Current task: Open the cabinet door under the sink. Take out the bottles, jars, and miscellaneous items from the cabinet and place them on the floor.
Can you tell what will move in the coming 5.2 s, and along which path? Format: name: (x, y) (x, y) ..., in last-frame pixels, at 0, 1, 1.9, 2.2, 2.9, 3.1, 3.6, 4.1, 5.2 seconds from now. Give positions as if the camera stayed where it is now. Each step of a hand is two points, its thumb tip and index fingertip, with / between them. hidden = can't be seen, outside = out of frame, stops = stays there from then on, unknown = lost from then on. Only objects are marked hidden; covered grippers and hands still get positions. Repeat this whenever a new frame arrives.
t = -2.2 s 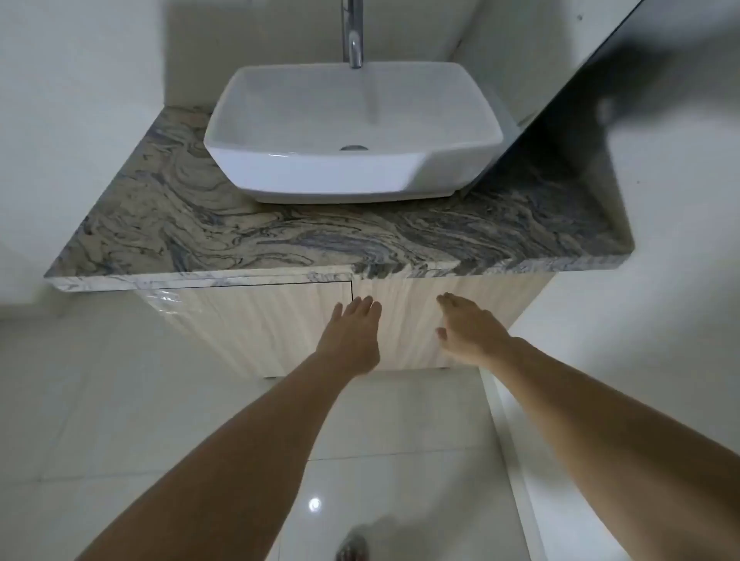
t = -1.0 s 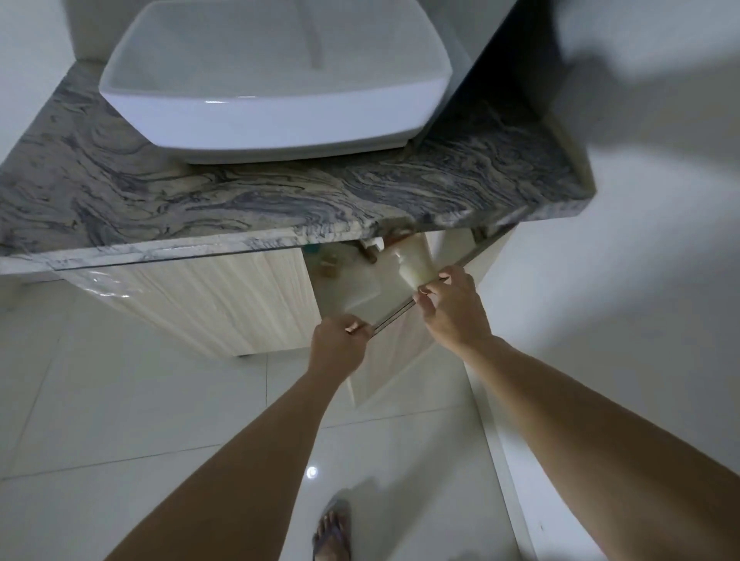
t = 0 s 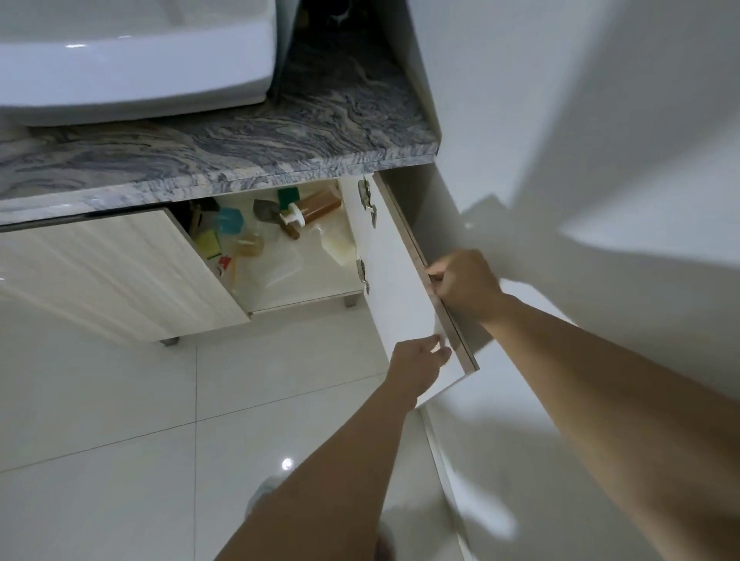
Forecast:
light wood cabinet door: (407, 289) (402, 269) stops
light wood cabinet door: (121, 275) (121, 275) (134, 299) (123, 319) (11, 384) outside outside outside outside
left hand: (450, 351)/(444, 340) (185, 280)/(184, 289) (43, 249)/(46, 268) (41, 281)/(51, 294) outside outside outside outside (228, 274)/(222, 254)
right hand: (440, 286)/(448, 296) (266, 250)/(272, 239) (133, 247)/(132, 232) (97, 291)/(98, 299) outside outside outside outside (293, 258)/(301, 247)

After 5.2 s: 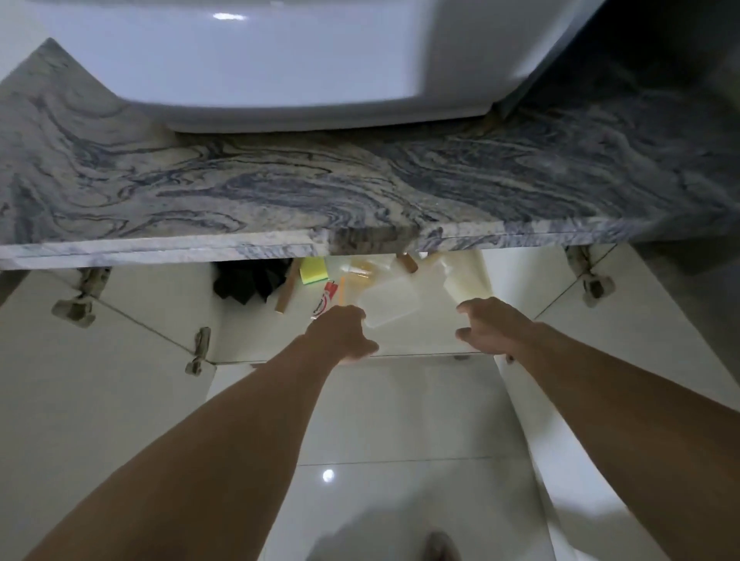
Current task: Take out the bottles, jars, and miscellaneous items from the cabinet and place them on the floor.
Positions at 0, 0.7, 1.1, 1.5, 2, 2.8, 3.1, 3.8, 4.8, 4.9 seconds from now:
large amber pump bottle: (438, 239) (438, 239) (438, 239) (438, 239) (436, 240) (436, 234) (434, 228) (453, 227) (440, 244) (442, 257)
left hand: (376, 344)/(364, 309) (368, 308)/(361, 284) (396, 289)/(392, 267) (408, 284)/(404, 267) (421, 279)/(408, 257) (427, 260)/(416, 233) (423, 247)/(411, 217) (436, 217)/(439, 219) (428, 234)/(431, 236) (431, 246)/(435, 248)
right hand: (457, 329)/(461, 311) (419, 295)/(423, 279) (440, 278)/(446, 263) (447, 271)/(455, 258) (448, 259)/(454, 247) (444, 251)/(434, 225) (443, 246)/(443, 220) (439, 246)/(454, 215) (443, 263)/(455, 224) (447, 277)/(456, 243)

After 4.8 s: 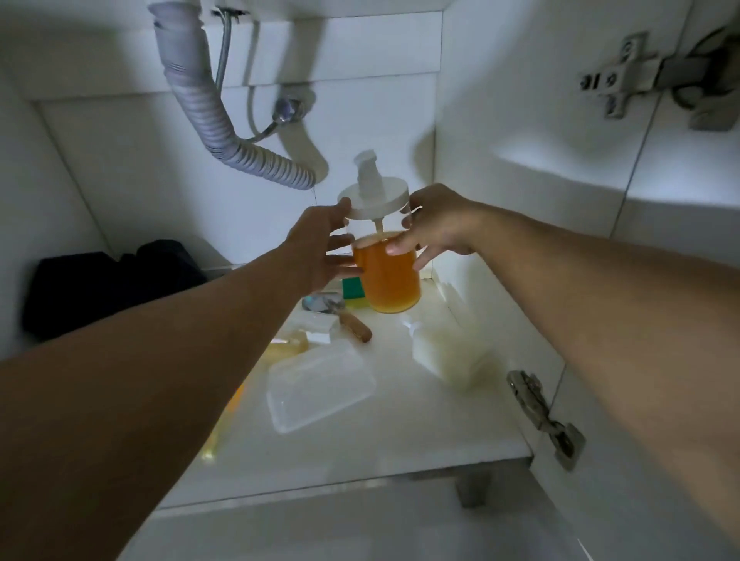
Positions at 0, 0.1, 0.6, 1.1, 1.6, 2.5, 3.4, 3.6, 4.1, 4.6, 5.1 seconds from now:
large amber pump bottle: (385, 252) (389, 267) (423, 394) (496, 552) outside outside outside stops
square cream pump bottle: (451, 353) (451, 353) (451, 353) (451, 353) (451, 353) (451, 353) (451, 353) (451, 353) (451, 353) (438, 361) (431, 357)
left hand: (352, 205)/(362, 221) (357, 218)/(369, 231) (384, 330)/(392, 348) (471, 524)/(463, 510) outside/(484, 560) outside (374, 408)/(356, 382) (353, 381)/(352, 366) (352, 353)/(355, 342) (336, 326)/(326, 315) (287, 337)/(277, 321)
right hand: (387, 260)/(401, 214) (397, 278)/(408, 236) (448, 400)/(444, 356) outside/(507, 537) outside outside (437, 383)/(450, 368) (422, 361)/(436, 338) (423, 357)/(435, 333) (404, 353)/(421, 320) (395, 348)/(416, 316)

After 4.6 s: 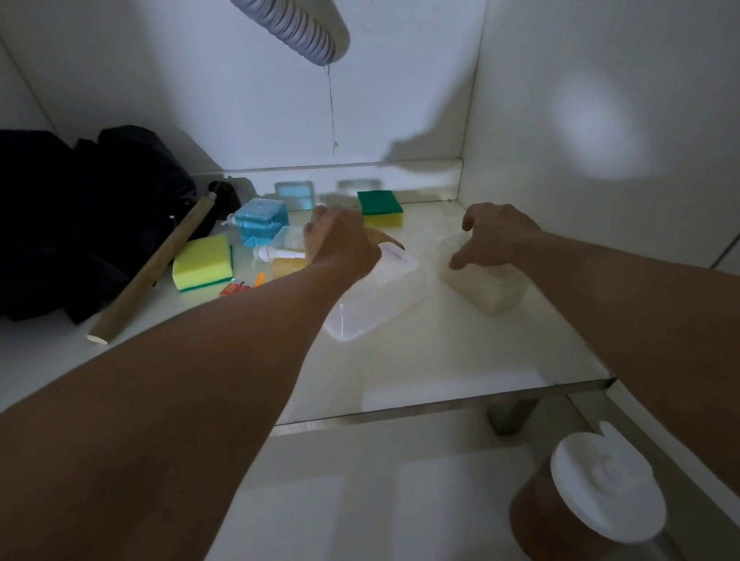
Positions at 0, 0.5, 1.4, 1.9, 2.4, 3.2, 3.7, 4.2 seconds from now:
square cream pump bottle: (483, 278) (473, 274) (469, 271) (470, 270) (481, 279) (503, 241) (547, 325) outside
small clear pump bottle: (335, 241) (335, 241) (345, 249) (350, 253) (366, 258) (382, 187) (431, 306) (427, 514)
left hand: (368, 232)/(354, 222) (305, 247)/(291, 230) (374, 233)/(362, 229) (365, 224)/(343, 221) (415, 257)/(369, 236) (400, 188)/(366, 155) (461, 313)/(440, 252) (440, 544)/(429, 460)
right hand: (449, 265)/(466, 230) (438, 261)/(459, 226) (430, 256)/(457, 224) (430, 256)/(455, 223) (440, 263)/(466, 234) (478, 224)/(509, 211) (515, 286)/(534, 254) (493, 508)/(540, 443)

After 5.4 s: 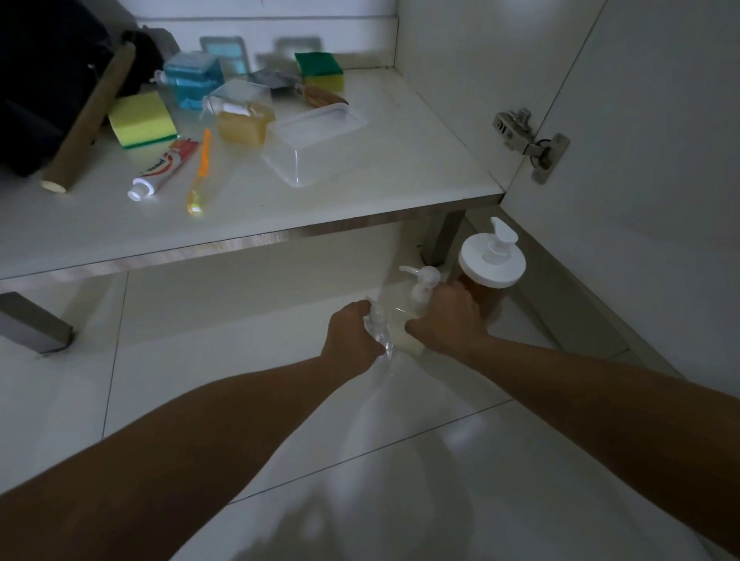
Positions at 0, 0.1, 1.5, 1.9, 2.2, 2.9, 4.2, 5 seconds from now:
square blue pump bottle: (193, 79) (193, 79) (193, 79) (193, 79) (193, 79) (193, 79) (170, 16) (232, 174)
square yellow pump bottle: (242, 116) (242, 116) (242, 116) (242, 116) (242, 116) (242, 116) (255, 41) (319, 154)
left hand: (385, 348)/(379, 318) (386, 348)/(380, 319) (382, 327)/(369, 297) (359, 245)/(350, 238) (266, 148)/(252, 142) (121, 86)/(106, 45) (180, 41)/outside (220, 221)/(209, 148)
right hand: (412, 325)/(424, 299) (406, 323)/(426, 309) (437, 301)/(454, 283) (422, 217)/(434, 204) (343, 129)/(355, 121) (227, 90)/(236, 83) (238, 35)/(268, 15) (285, 150)/(330, 114)

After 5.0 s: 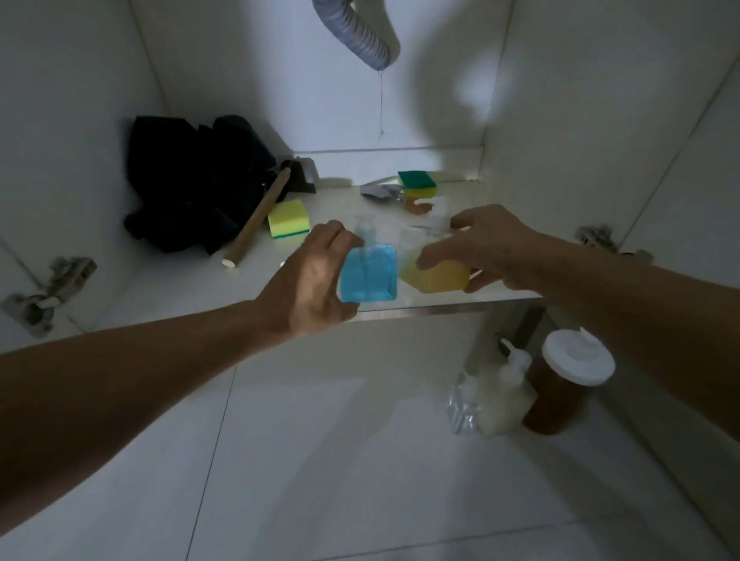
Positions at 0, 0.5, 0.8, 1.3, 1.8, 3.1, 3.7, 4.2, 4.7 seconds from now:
square blue pump bottle: (368, 272) (368, 383) (376, 408) (373, 426) (386, 427) (390, 430) (390, 430) (390, 430) hidden
square yellow pump bottle: (432, 261) (427, 396) (424, 402) (427, 416) (427, 422) (432, 422) (432, 422) (432, 422) hidden
left hand: (355, 304)/(358, 254) (355, 416)/(364, 374) (357, 441)/(369, 397) (353, 476)/(364, 419) (359, 453)/(375, 429) (377, 312)/(375, 299) (303, 232)/(295, 223) (291, 218)/(287, 202) (307, 218)/(309, 209)
right hand: (413, 260)/(442, 233) (404, 406)/(436, 372) (403, 422)/(427, 403) (401, 438)/(434, 410) (442, 421)/(443, 396) (424, 303)/(426, 291) (399, 224)/(397, 223) (408, 197)/(420, 201) (406, 194)/(423, 197)

